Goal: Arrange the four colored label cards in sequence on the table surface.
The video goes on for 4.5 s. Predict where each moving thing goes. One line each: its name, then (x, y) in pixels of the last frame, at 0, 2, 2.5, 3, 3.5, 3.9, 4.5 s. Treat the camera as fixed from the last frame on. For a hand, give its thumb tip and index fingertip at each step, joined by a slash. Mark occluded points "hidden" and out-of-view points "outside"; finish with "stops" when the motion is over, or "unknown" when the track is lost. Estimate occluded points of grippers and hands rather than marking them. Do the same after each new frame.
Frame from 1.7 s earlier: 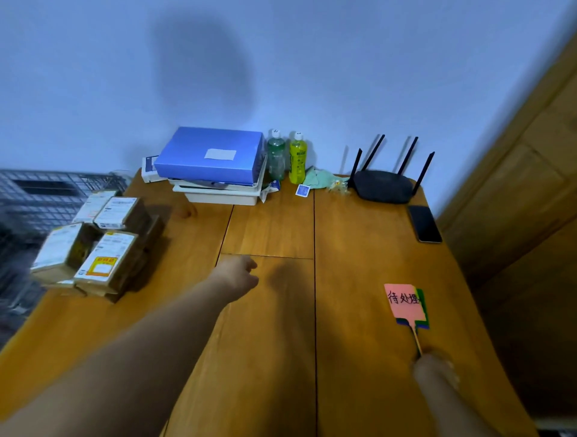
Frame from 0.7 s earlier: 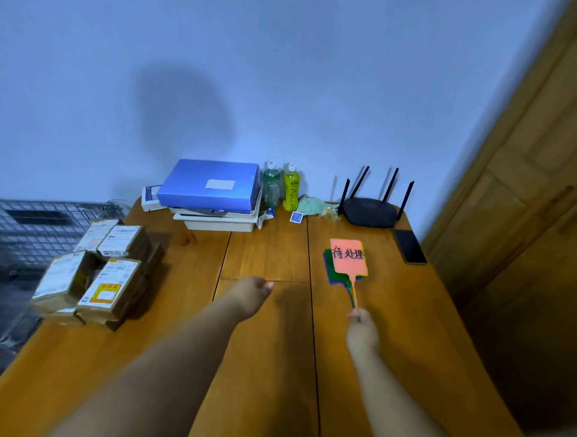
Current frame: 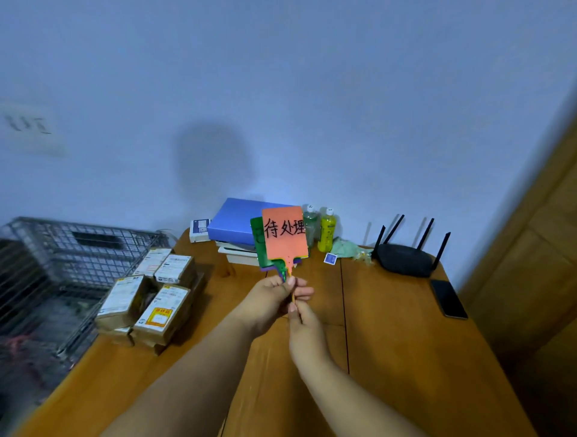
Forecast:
pink label card: (285, 232) hidden (252, 286) stops
yellow label card: hidden (194, 247) (201, 249) (229, 238) (278, 242) (314, 272) (315, 291)
green label card: (260, 241) (172, 254) (180, 255) (206, 242) (237, 253) (227, 258) (242, 267)
purple label card: (267, 268) (170, 273) (180, 274) (205, 261) (233, 273) (221, 276) (237, 286)
left hand: (294, 280)/(304, 287) (193, 279)/(193, 289) (199, 280)/(200, 287) (226, 267)/(231, 275) (245, 282)/(257, 288) (226, 282)/(233, 288) (245, 292)/(248, 297)

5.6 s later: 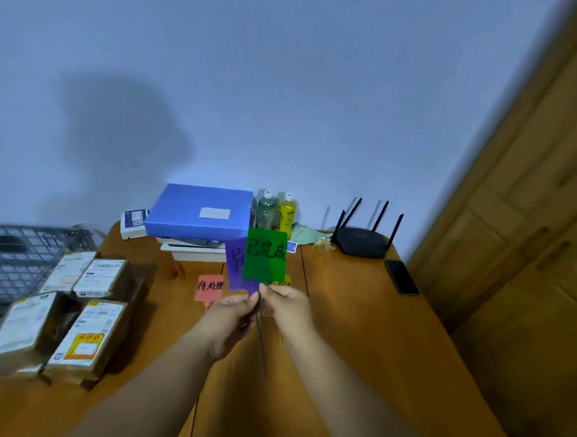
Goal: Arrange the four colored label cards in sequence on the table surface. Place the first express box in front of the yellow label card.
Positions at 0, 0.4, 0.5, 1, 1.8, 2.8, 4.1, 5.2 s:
green label card: (266, 255) (321, 260) (336, 263) (358, 274) (332, 292) stops
purple label card: (237, 264) (260, 261) (265, 260) (283, 277) (288, 293) (346, 259) hidden (383, 287)
left hand: (261, 296)/(266, 300) (272, 299)/(279, 304) (279, 297)/(286, 304) (313, 305)/(323, 308) (314, 312)/(324, 314) (389, 289)/(385, 282) (314, 282)/(297, 272) (9, 310)/(18, 309)
right hand: (260, 288)/(259, 288) (316, 294)/(313, 294) (335, 297)/(331, 295) (365, 296)/(362, 296) (336, 308)/(341, 317) (390, 299)/(393, 298) (377, 266)/(380, 278) (171, 269)/(187, 283)

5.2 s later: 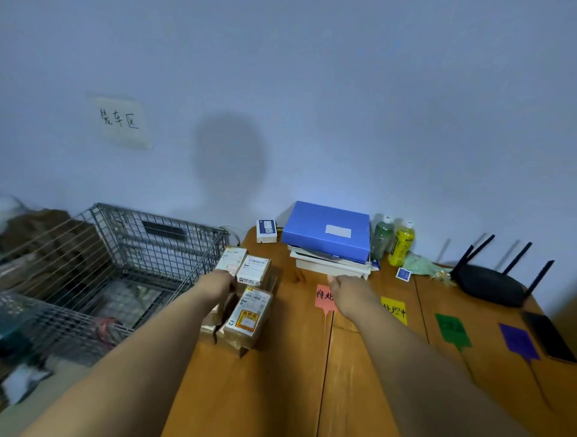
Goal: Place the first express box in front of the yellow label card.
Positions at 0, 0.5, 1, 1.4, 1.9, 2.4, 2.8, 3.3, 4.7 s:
cardboard express box with yellow fragile sticker: (248, 314) (248, 314) (249, 311) (261, 300) (354, 174) (417, 106) (418, 88) (417, 74) (418, 306)
left hand: (230, 281)/(229, 281) (233, 338)/(233, 318) (233, 335)/(235, 311) (253, 327)/(247, 306) (346, 214)/(345, 172) (400, 159)/(395, 94) (400, 156)/(386, 70) (395, 146)/(386, 56) (409, 342)/(408, 319)
right hand: (330, 273)/(335, 288) (273, 314)/(291, 298) (240, 346)/(253, 324) (255, 337)/(262, 316) (348, 214)/(360, 182) (405, 162)/(433, 107) (404, 159)/(447, 80) (400, 148)/(447, 67) (418, 344)/(424, 308)

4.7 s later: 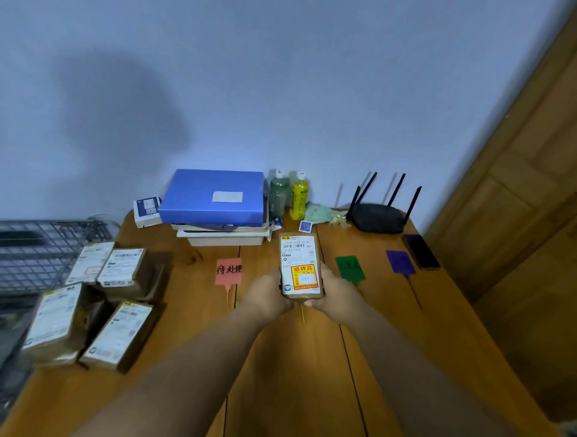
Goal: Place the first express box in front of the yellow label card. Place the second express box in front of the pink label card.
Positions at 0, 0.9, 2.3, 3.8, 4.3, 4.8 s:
cardboard express box with yellow fragile sticker: (300, 266) (302, 312) (295, 312) stops
cardboard express box with white label: (56, 317) (56, 317) (56, 317) (13, 146) (38, 3) (81, 39)
left hand: (295, 305)/(294, 281) (299, 347)/(293, 318) outside (30, 212)/outside (99, 129)/outside (135, 159)/(63, 25)
right hand: (304, 304)/(308, 265) (311, 344)/(313, 319) (71, 348)/(96, 283) (46, 209)/(50, 146) (113, 129)/(110, 8) (145, 155)/(156, 42)

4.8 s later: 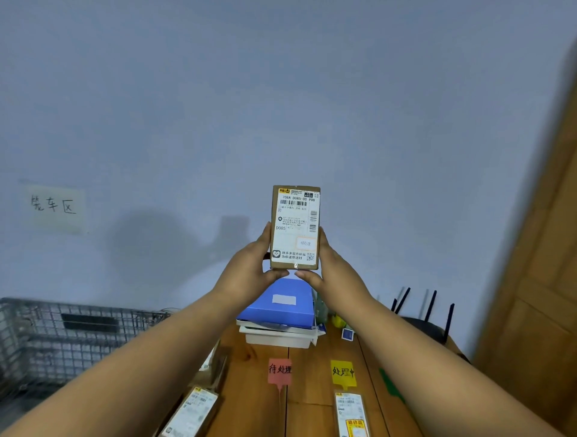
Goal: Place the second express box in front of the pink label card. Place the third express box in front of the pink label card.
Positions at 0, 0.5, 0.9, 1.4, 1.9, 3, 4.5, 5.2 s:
cardboard express box with white label: (296, 227) (284, 265) (279, 312) (276, 394) (276, 410) stops
cardboard express box with white label: (155, 409) (155, 409) (155, 409) (155, 409) (155, 409) (155, 409) (149, 410) (143, 353)
left hand: (286, 269)/(276, 216) (279, 300)/(273, 263) (270, 343)/(271, 319) (264, 427)/(268, 404) outside/(262, 410) (178, 325)/(162, 304) outside/(138, 422) (124, 394)/(132, 371)
right hand: (295, 268)/(310, 222) (284, 299)/(295, 268) (279, 344)/(287, 321) (280, 429)/(285, 408) outside/(288, 424) (251, 316)/(260, 295) outside/(174, 398) (121, 392)/(156, 357)

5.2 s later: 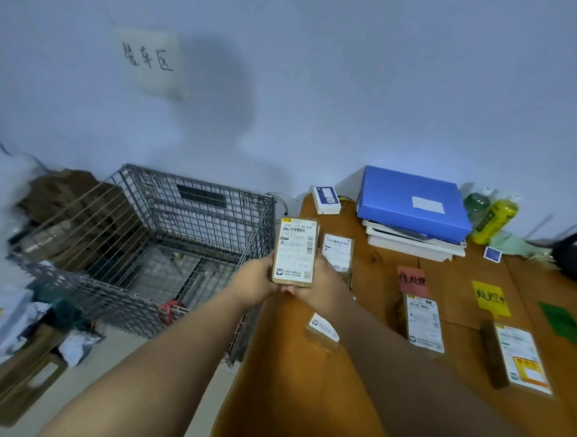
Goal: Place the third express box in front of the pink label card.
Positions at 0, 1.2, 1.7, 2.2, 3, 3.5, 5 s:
cardboard express box with white label: (296, 251) outside outside outside outside outside (463, 407)
left hand: (286, 292)/(285, 267) outside outside outside outside outside (418, 418)/(382, 363)
right hand: (282, 289)/(303, 254) outside outside unknown

